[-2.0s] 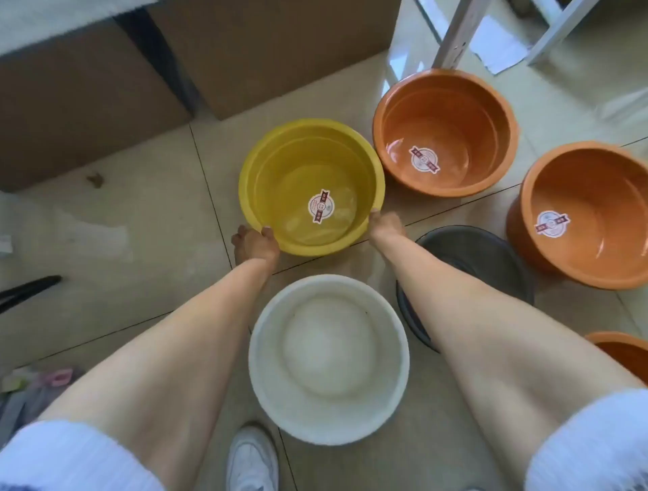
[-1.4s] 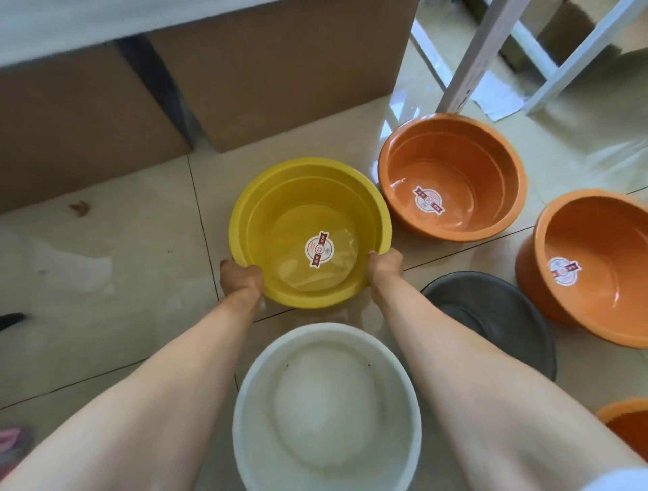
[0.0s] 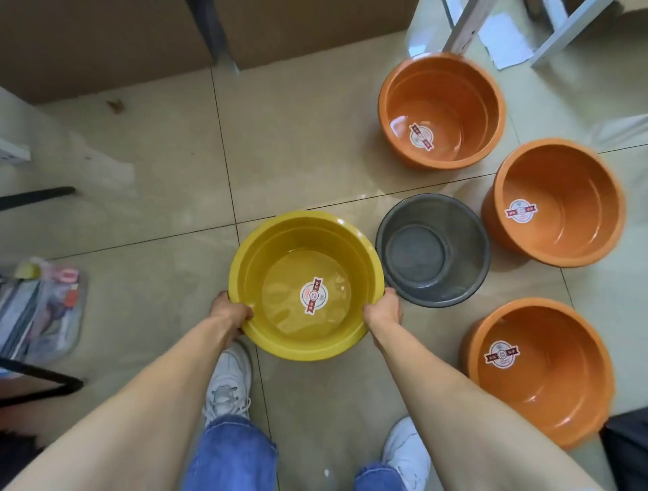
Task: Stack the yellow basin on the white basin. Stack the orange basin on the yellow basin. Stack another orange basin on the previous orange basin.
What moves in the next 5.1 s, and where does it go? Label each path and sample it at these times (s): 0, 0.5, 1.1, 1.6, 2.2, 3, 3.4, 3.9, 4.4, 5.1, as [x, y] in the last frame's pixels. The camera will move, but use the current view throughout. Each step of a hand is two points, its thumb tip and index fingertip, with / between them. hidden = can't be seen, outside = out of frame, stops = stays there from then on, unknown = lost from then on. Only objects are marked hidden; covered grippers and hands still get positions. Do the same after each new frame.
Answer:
orange plastic basin: [441, 112] [441, 112] [440, 114] [431, 120] [391, 127] [303, 283] [306, 285] [326, 216] stops
left hand: [250, 316]/[242, 299] [289, 246]/[269, 233] [400, 126]/[386, 137] [388, 152]/[385, 140] [336, 184]/[325, 169] [253, 328]/[248, 309] [252, 281]/[225, 269] [413, 216]/[406, 218] [521, 189]/[511, 196] [501, 190]/[504, 179]
right hand: [372, 306]/[378, 295] [400, 250]/[416, 251] [472, 147]/[475, 161] [459, 158]/[460, 155] [438, 185]/[449, 181] [348, 332]/[356, 318] [359, 307]/[385, 315] [501, 246]/[490, 257] [595, 254]/[591, 274] [606, 245]/[603, 241]

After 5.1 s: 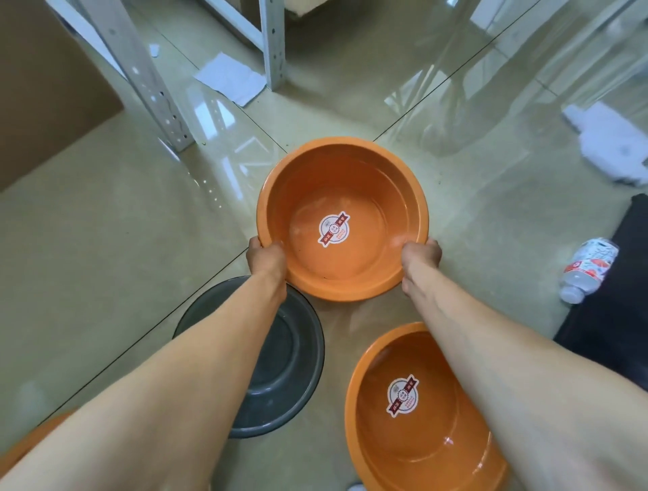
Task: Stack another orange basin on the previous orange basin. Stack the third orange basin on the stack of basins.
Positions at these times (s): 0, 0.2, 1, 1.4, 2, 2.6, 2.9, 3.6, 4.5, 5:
orange plastic basin: [342, 219] [319, 212] outside outside outside outside outside outside hidden hidden
orange plastic basin: [423, 415] [423, 415] [423, 415] [423, 415] [423, 415] [423, 415] [433, 428] [427, 427] outside outside
left hand: [277, 248]/[277, 232] [239, 256]/[239, 245] outside outside outside [251, 443]/[264, 447] [349, 407]/[332, 391] [328, 397]/[334, 404] outside outside
right hand: [408, 244]/[407, 237] [404, 245]/[408, 231] [129, 473]/[144, 469] outside outside/[204, 478] [355, 450]/[347, 443] [521, 444]/[510, 445] [542, 440]/[521, 437] [157, 475]/[168, 481] [174, 478]/[194, 462]

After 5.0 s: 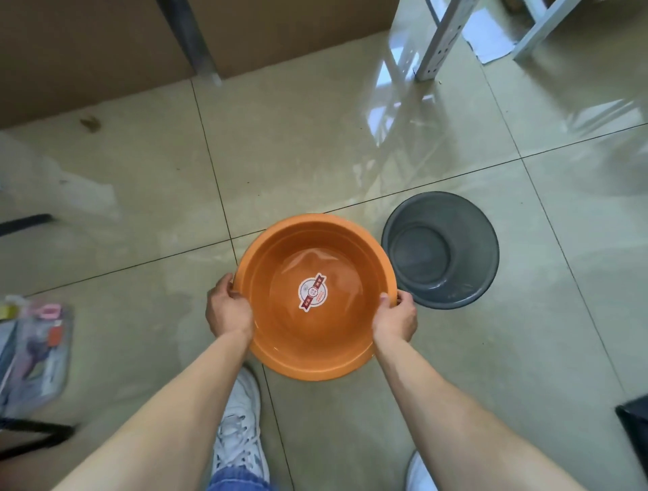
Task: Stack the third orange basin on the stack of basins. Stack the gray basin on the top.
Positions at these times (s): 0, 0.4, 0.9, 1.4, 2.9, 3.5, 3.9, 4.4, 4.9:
orange plastic basin: [315, 297] [312, 290] [312, 290] [312, 290] [314, 299] [299, 283] [185, 223] [113, 191] [122, 192]
gray translucent basin: [440, 250] [440, 250] [443, 251] [463, 223] [313, 297] [299, 282] [183, 223] [112, 190] [121, 192]
left hand: [228, 294]/[228, 276] [383, 227]/[386, 222] [400, 219]/[385, 226] [382, 205]/[384, 214] [249, 298]/[247, 305] [231, 282]/[241, 301] [104, 228]/[123, 248] [49, 212]/[55, 225] [62, 214]/[30, 210]
right hand: [388, 293]/[393, 294] [478, 265]/[462, 276] [493, 269]/[476, 275] [545, 235]/[514, 239] [373, 269]/[384, 283] [356, 253]/[355, 276] [246, 188]/[254, 216] [168, 152]/[181, 174] [176, 159]/[197, 176]

